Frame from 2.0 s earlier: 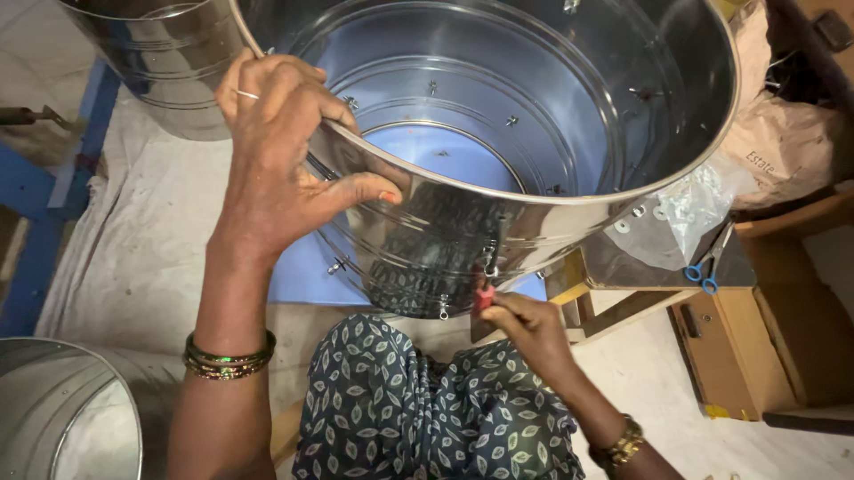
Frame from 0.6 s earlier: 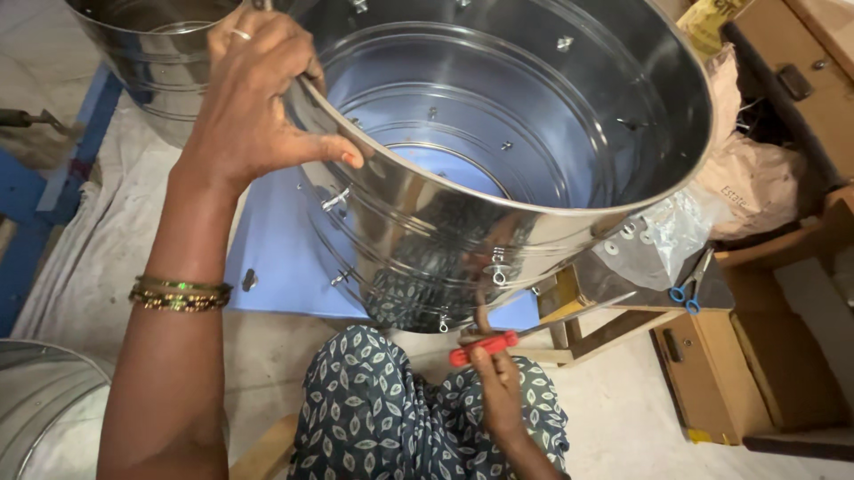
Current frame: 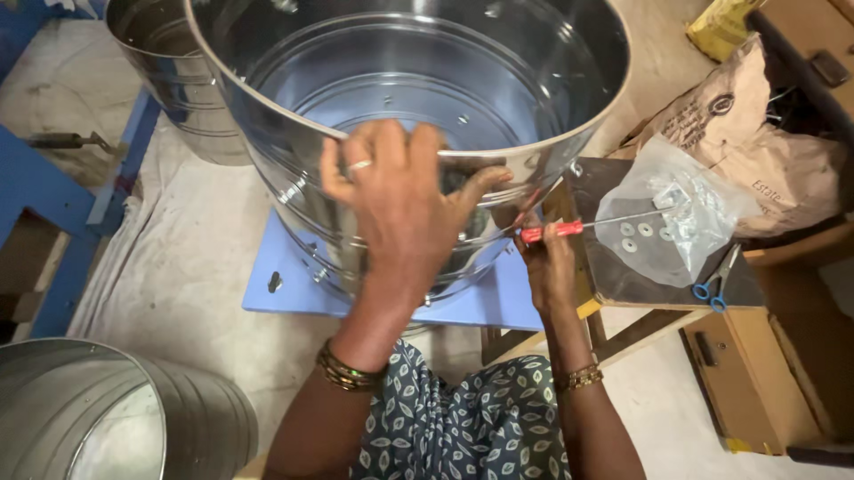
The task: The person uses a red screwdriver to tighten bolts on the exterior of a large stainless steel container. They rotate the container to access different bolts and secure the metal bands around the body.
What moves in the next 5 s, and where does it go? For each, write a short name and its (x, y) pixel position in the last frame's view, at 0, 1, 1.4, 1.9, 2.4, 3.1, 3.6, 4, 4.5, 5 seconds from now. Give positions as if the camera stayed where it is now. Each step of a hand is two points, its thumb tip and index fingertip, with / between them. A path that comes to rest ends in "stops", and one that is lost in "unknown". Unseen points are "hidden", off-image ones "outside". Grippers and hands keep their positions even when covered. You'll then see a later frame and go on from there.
red-handled screwdriver: (583, 225) (619, 253) (606, 253) (498, 269) (433, 270) (548, 201) (455, 263) (421, 242) (519, 190) (489, 252)
left hand: (513, 174)/(432, 144) (406, 167)/(350, 143) (410, 168)/(352, 142) (387, 228)/(330, 185) (392, 309)/(381, 282) (435, 281)/(425, 251) (438, 300)/(438, 279) (361, 270)/(335, 245) (426, 164)/(407, 116) (435, 308)/(434, 293)
right hand: (553, 228)/(535, 215) (637, 273)/(643, 244) (623, 269)/(625, 244) (498, 289)/(498, 271) (417, 298)/(415, 291) (578, 180)/(615, 158) (459, 288)/(452, 286) (407, 290)/(402, 261) (527, 151)/(555, 126) (512, 273)/(503, 270)

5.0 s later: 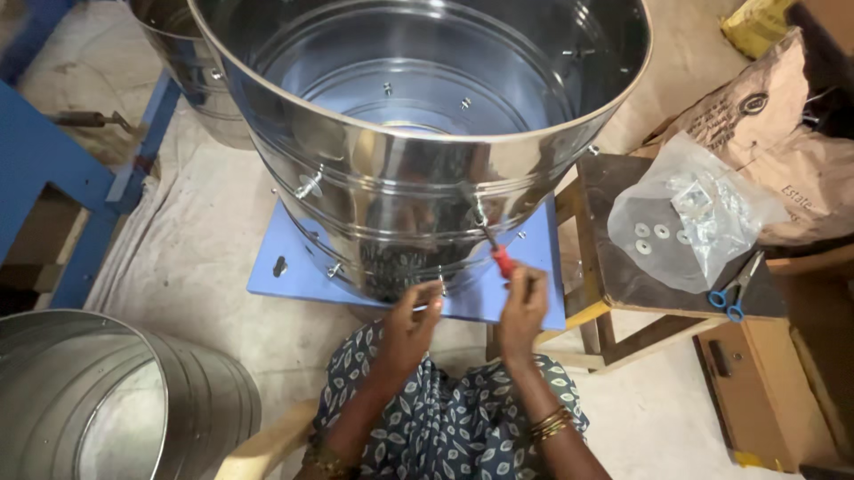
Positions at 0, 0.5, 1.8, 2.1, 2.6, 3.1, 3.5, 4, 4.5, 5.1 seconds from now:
red-handled screwdriver: (496, 249) (443, 255) (513, 242) (500, 248) (480, 257) (447, 262) (445, 266) (431, 264) (442, 224) (578, 169)
left hand: (438, 303)/(438, 287) (409, 288)/(410, 279) (550, 272)/(555, 265) (527, 291)/(529, 278) (477, 302)/(477, 284) (442, 310)/(436, 294) (439, 299)/(413, 278) (399, 295)/(377, 271) (404, 226)/(335, 176) (585, 180)/(627, 118)
right hand: (519, 272)/(510, 268) (521, 246)/(509, 223) (469, 431)/(452, 409) (465, 269)/(434, 242) (506, 244)/(478, 227) (505, 237)/(493, 228) (504, 239)/(488, 226) (508, 235)/(498, 231) (486, 259)/(496, 231) (451, 283)/(486, 234)

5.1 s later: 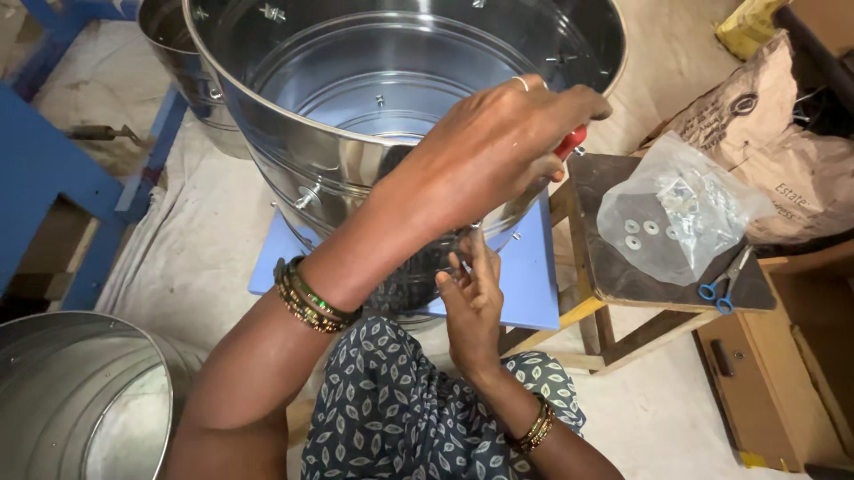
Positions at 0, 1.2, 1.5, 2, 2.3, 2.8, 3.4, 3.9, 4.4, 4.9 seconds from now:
large stainless steel container: (406, 131) (406, 131) (411, 127) (424, 126) (413, 139) stops
red-handled screwdriver: (554, 157) (590, 246) (563, 261) (481, 273) (511, 275) (544, 264) (461, 223) (529, 228) (425, 293) (354, 244)
left hand: (561, 168)/(596, 106) (619, 262)/(608, 190) (336, 124)/(292, 57) (341, 173)/(277, 104) (405, 201)/(342, 147) (462, 201)/(416, 154) (464, 204)/(423, 156) (407, 285)/(391, 257) (410, 322)/(413, 299) (340, 259)/(316, 218)
right hand: (442, 275)/(475, 227) (568, 256)/(589, 218) (554, 260)/(560, 231) (479, 269)/(484, 245) (516, 262)/(517, 245) (613, 272)/(644, 235) (508, 225)/(566, 180) (577, 205)/(606, 179) (425, 306)/(415, 303) (365, 280)/(359, 240)

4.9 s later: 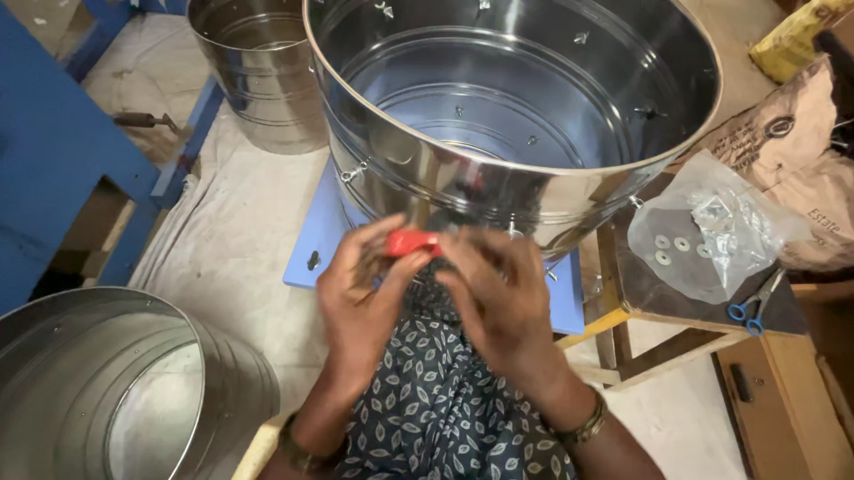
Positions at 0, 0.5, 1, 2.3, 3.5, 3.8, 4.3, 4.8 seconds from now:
red-handled screwdriver: (438, 244) (560, 238) (479, 272) (496, 255) (517, 253) (502, 262) (496, 248) (494, 242)
left hand: (420, 257)/(399, 216) (497, 269)/(499, 244) (452, 304)/(457, 284) (475, 295)/(481, 279) (423, 227)/(420, 204) (463, 295)/(465, 281) (452, 273)/(438, 258) (433, 227)/(396, 199)
right hand: (446, 279)/(452, 241) (611, 227)/(641, 202) (471, 298)/(470, 289) (502, 282)/(504, 275) (573, 253)/(593, 243) (510, 297)/(517, 285) (559, 255)/(546, 232) (542, 285)/(543, 252)

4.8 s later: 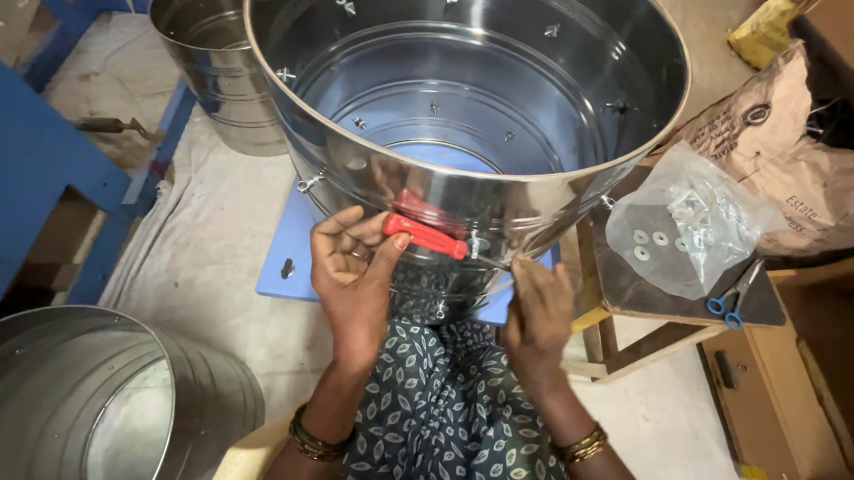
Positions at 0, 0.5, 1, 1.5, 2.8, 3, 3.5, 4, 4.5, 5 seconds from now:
large stainless steel container: (460, 141) (460, 141) (460, 141) (460, 141) (470, 145) (471, 141) (469, 141) (471, 142) (429, 134) (421, 138)
red-handled screwdriver: (464, 251) (484, 238) (517, 229) (482, 240) (482, 246) (489, 246) (658, 255) (496, 331) (541, 255) (589, 259)
left hand: (400, 237)/(360, 210) (490, 232)/(481, 201) (521, 226)/(526, 199) (461, 204)/(460, 173) (304, 54)/(305, 86) (297, 51)/(307, 86) (286, 54)/(295, 87) (297, 61)/(301, 99) (436, 131)/(393, 143) (551, 182)/(498, 164)
right hand: (517, 291)/(516, 259) (464, 309)/(475, 272) (457, 309)/(458, 290) (480, 234)/(513, 197) (479, 238)/(518, 220) (478, 243)/(569, 214) (694, 227)/(721, 214) (493, 323)/(510, 275) (532, 253)/(562, 212) (559, 257)/(583, 244)

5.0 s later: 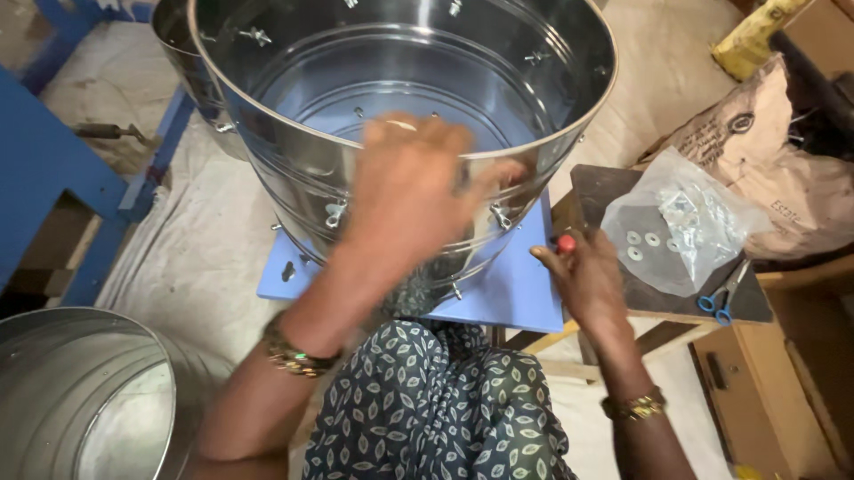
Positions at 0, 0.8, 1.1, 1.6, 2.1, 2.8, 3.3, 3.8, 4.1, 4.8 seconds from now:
red-handled screwdriver: (564, 253) (659, 200) (628, 183) (581, 225) (512, 288) (439, 307) (587, 145) (577, 250) (487, 300) (446, 255)
left hand: (510, 171)/(463, 155) (428, 158)/(407, 147) (425, 160)/(407, 154) (422, 159)/(407, 154) (419, 152)/(403, 151) (422, 150)/(401, 148) (423, 159)/(407, 156) (417, 154)/(402, 151) (418, 152)/(402, 152) (432, 161)/(416, 147)
right hand: (535, 251)/(559, 240) (745, 197)/(713, 193) (698, 157)/(717, 143) (608, 203)/(603, 216) (499, 306)/(520, 288) (408, 356)/(395, 340) (569, 148)/(614, 122) (611, 241)/(599, 249) (463, 335)/(489, 305) (359, 316)/(366, 287)

